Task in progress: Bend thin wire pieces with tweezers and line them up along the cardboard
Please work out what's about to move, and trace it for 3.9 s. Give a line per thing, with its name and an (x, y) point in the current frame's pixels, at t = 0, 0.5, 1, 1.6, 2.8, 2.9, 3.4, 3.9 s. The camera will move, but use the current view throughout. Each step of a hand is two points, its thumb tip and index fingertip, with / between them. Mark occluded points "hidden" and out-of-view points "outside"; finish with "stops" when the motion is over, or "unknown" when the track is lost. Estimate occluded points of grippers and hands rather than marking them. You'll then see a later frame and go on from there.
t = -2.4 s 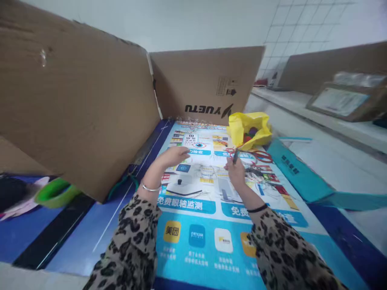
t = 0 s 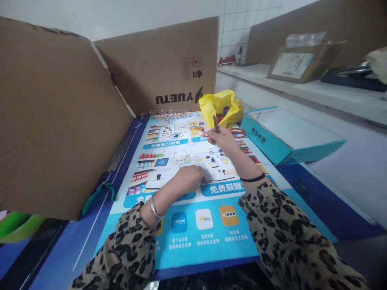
yellow-handled needle-nose pliers: (216, 126) (226, 152) (229, 147) (228, 149) (226, 152) (226, 151) (221, 158) (249, 139)
left hand: (199, 181)/(201, 180) (199, 178)/(200, 179) (221, 186)/(213, 182) (215, 181)/(215, 183) (207, 171)/(209, 172) (207, 172)/(209, 173) (207, 172)/(210, 172) (202, 167)/(206, 168)
right hand: (207, 132)/(210, 134) (219, 158)/(219, 158) (222, 154)/(223, 154) (221, 155)/(222, 155) (219, 157)/(221, 159) (219, 157)/(220, 158) (215, 163)/(212, 158) (239, 145)/(239, 146)

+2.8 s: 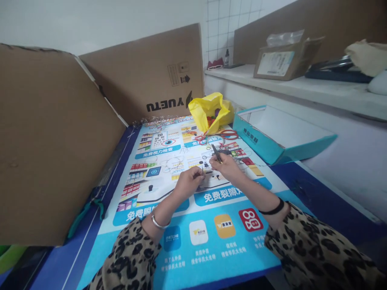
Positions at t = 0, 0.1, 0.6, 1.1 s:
yellow-handled needle-nose pliers: (218, 155) (217, 155) (213, 163) (239, 141)
right hand: (211, 162)/(213, 163) (211, 162)/(212, 163) (206, 169)/(203, 164) (230, 147)/(231, 148)

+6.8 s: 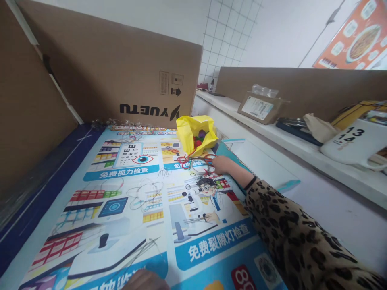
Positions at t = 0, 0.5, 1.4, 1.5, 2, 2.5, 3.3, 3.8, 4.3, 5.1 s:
yellow-handled needle-nose pliers: hidden hidden (171, 164) (170, 165) (175, 165) (174, 163) (171, 170) (168, 172) (157, 193) (162, 189)
thin silver wire piece: hidden hidden (167, 179) (167, 181) (160, 176) (157, 173) (157, 177) (156, 179) (149, 176) (155, 173)
right hand: (211, 167)/(212, 163) (217, 163)/(220, 160) (178, 169)/(175, 169) (177, 171)/(174, 170) (167, 174)/(169, 177) (162, 172)/(165, 173) (161, 177)/(163, 179) (159, 178)/(161, 180) (156, 192)/(154, 207) (159, 187)/(158, 202)

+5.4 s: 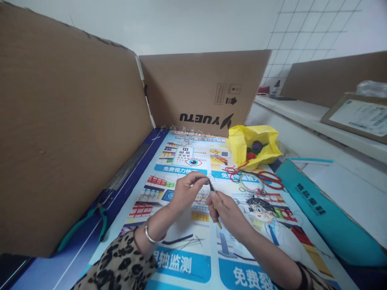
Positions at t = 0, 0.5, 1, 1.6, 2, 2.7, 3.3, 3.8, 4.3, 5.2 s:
left hand: (206, 180)/(208, 180) (203, 184)/(209, 182) (202, 185)/(207, 184) (204, 185)/(208, 187) (202, 185)/(205, 189) (201, 179)/(204, 184) (198, 182)/(202, 185) (201, 181)/(204, 185) (203, 185)/(208, 186) (201, 187)/(205, 189)
right hand: (211, 192)/(208, 204) (211, 192)/(214, 205) stops

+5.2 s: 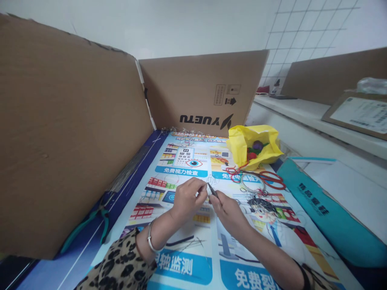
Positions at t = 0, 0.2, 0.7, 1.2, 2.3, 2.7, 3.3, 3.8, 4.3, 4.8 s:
yellow-handled needle-nose pliers: (213, 193) (213, 193) (213, 194) (212, 198) (227, 188) (221, 199) (223, 205) (222, 206) (229, 197) (229, 197)
thin silver wire piece: (207, 183) (207, 183) (205, 185) (203, 192) (206, 188) (213, 203) (216, 206) (217, 211) (202, 187) hidden
left hand: (202, 188)/(206, 190) (201, 188)/(206, 190) (202, 184)/(203, 190) (200, 190)/(201, 195) (204, 187)/(203, 194) (212, 201)/(210, 211) (210, 210)/(211, 213) (213, 214)/(213, 214) (198, 188)/(198, 189) (167, 184)/(164, 188)
right hand: (211, 196)/(215, 205) (211, 196)/(214, 204) (211, 198)/(215, 201) (214, 205)/(219, 204) (219, 195)/(221, 199) (216, 206)/(217, 207) (220, 211)/(219, 215) (222, 214)/(222, 218) (222, 205)/(223, 208) (221, 203)/(223, 205)

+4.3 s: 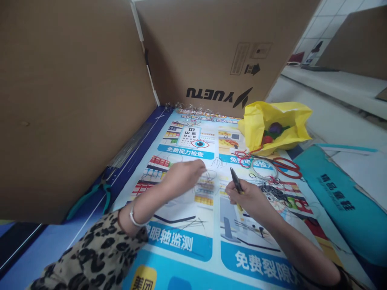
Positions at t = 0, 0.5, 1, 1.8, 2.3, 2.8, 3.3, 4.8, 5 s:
yellow-handled needle-nose pliers: (236, 182) (237, 182) (237, 181) (237, 183) (236, 181) (239, 181) (240, 179) (241, 177) (241, 175)
left hand: (203, 171)/(202, 172) (169, 164)/(166, 167) (178, 190)/(176, 193) (189, 210)/(185, 211) (202, 166)/(201, 162) (207, 169)/(205, 171) (208, 169)/(205, 171) (206, 168)/(203, 171) (207, 170)/(205, 173)
right hand: (228, 190)/(229, 193) (227, 187)/(229, 190) (226, 188)/(229, 190) (226, 188)/(229, 190) (227, 186)/(229, 189) (228, 186)/(230, 188) (229, 183)/(232, 186) (230, 180)/(233, 185) (230, 178)/(233, 182)

